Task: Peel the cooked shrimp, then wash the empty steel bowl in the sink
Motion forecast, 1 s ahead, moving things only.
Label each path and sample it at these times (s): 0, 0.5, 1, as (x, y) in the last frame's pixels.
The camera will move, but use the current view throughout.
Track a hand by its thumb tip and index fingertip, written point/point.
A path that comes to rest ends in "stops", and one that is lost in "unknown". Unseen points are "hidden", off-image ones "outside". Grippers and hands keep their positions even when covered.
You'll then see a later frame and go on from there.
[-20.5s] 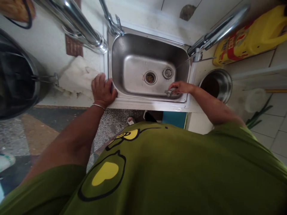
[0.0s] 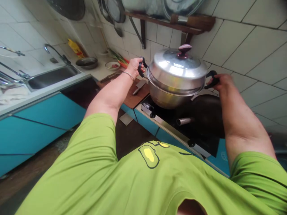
left hand: (143, 59)/(143, 62) (146, 62)/(144, 64) (136, 67)/(135, 71)

